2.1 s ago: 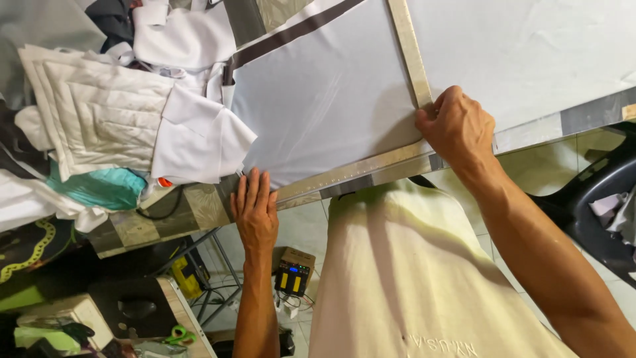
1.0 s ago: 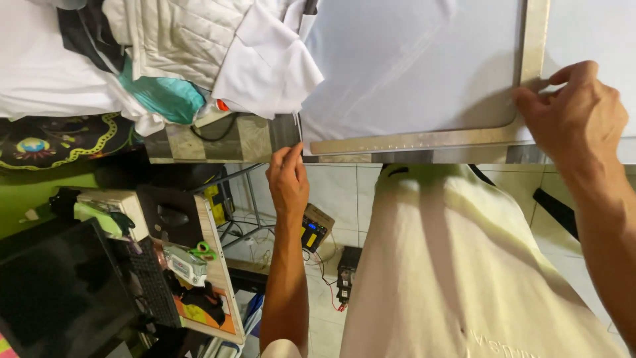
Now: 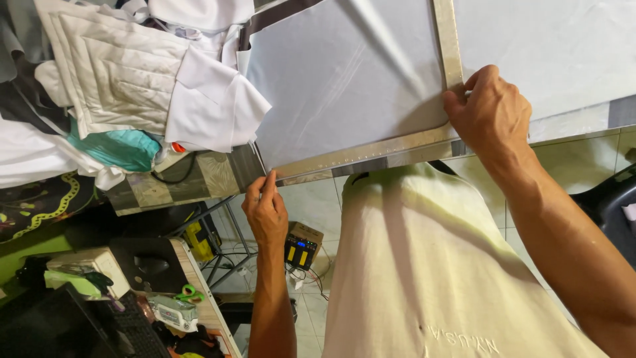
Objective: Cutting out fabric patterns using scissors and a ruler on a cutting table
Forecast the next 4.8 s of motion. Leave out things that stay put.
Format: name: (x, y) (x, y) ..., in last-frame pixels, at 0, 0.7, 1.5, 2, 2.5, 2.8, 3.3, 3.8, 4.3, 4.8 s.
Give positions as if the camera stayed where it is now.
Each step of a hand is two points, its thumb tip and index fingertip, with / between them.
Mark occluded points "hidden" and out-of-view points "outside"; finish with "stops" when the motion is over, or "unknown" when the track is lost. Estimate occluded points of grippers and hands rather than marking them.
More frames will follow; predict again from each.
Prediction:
yellow tailor's chalk: hidden hidden hidden hidden hidden hidden hidden (520, 107) (505, 138) (469, 83)
left hand: (271, 187)/(272, 172) (274, 189)/(276, 176) (287, 179)/(283, 166) (285, 179)/(279, 164) (280, 181)/(277, 166) (273, 178)/(268, 159) (266, 165)/(253, 150) (265, 163)/(258, 149) (399, 67)/(400, 34) (273, 178)/(273, 171)
right hand: (453, 94)/(475, 92) (456, 93)/(473, 103) (440, 104)/(464, 96) (442, 104)/(466, 97) (445, 105)/(469, 100) (446, 104)/(472, 99) (447, 102)/(470, 98) (507, 117)/(516, 97) (504, 144)/(507, 139) (466, 87)/(472, 82)

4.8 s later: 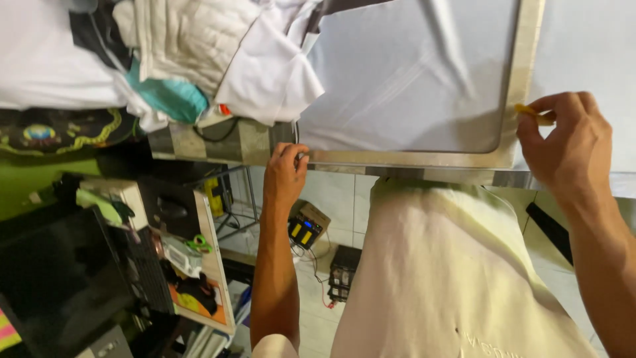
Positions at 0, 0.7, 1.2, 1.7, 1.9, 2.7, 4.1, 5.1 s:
metal L-square ruler: (518, 94) (521, 90) (522, 90) (514, 99) (514, 99) (514, 99) (510, 95) (508, 85)
yellow tailor's chalk: (531, 112) (522, 103) (523, 103) (546, 119) (545, 122) (558, 106) hidden hidden
left hand: (305, 158)/(306, 151) (298, 157)/(306, 150) (299, 157)/(305, 151) (340, 138)/(341, 122) (420, 102)/(425, 79) (515, 74)/outside unknown
right hand: (526, 116)/(534, 112) (522, 111)/(530, 101) (524, 111)/(532, 102) (534, 126)/(552, 116) (532, 126)/(551, 118) (559, 109)/(561, 115) (499, 167)/(511, 166) (484, 135)/(501, 152)

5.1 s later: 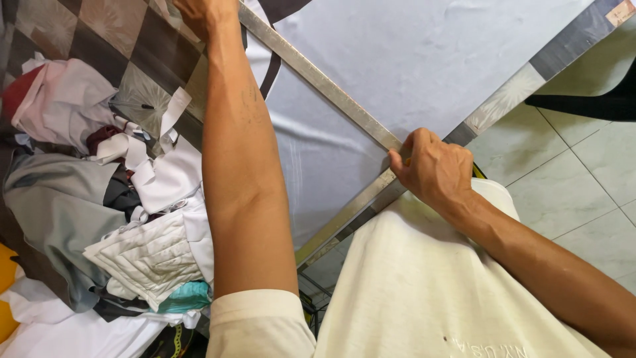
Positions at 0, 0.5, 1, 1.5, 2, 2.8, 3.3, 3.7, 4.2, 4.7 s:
metal L-square ruler: (364, 121) (365, 115) (373, 123) (373, 123) (383, 112) (388, 110) (387, 109) (379, 115) stops
yellow tailor's chalk: hidden hidden (466, 142) (450, 127) (433, 132) hidden hidden (431, 129) (365, 69) (305, 33)
right hand: (390, 154)/(414, 151) (391, 149)/(415, 145) (438, 140)/(451, 135) (451, 130)/(445, 118) (415, 140)/(430, 131) (417, 143)/(429, 135) (415, 144)/(426, 138) (430, 125)/(434, 118) (372, 76)/(374, 63) (302, 40)/(318, 33)

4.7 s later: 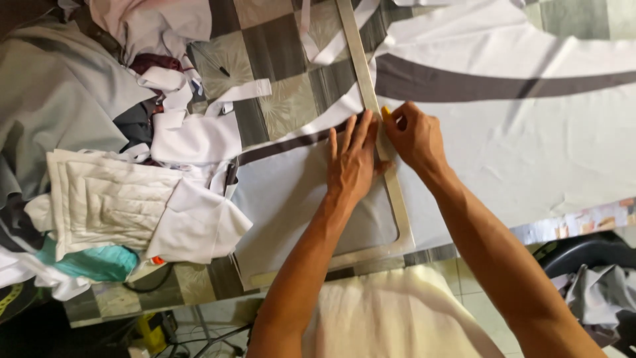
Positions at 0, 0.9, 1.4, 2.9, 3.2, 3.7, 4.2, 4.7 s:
yellow tailor's chalk: (387, 113) (375, 92) (374, 56) (373, 91) outside (499, 280) (582, 260) (356, 172)
left hand: (390, 166)/(375, 120) (392, 165)/(376, 119) (392, 168)/(374, 119) (389, 166)/(375, 120) (390, 166)/(374, 119) (393, 148)/(380, 121) (589, 268)/(580, 252) (354, 170)/(351, 167)
right hand: (382, 116)/(394, 119) (379, 97)/(392, 104) (380, 57)/(399, 72) (373, 92)/(392, 99) outside/(378, 7) (502, 283)/(497, 287) (563, 264)/(559, 253) (619, 199)/(622, 185)

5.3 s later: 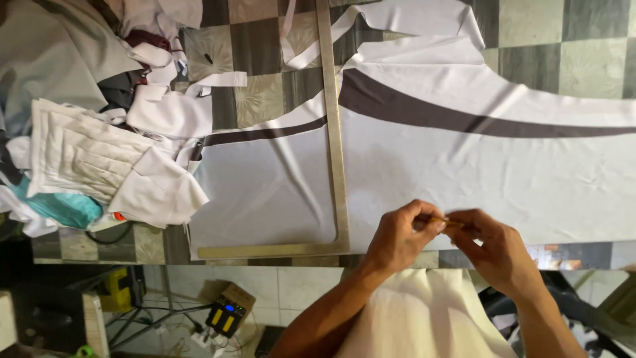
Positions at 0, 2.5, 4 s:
yellow tailor's chalk: (444, 221) outside hidden
left hand: (443, 226)/(442, 220) outside outside
right hand: (450, 234)/(451, 217) outside outside

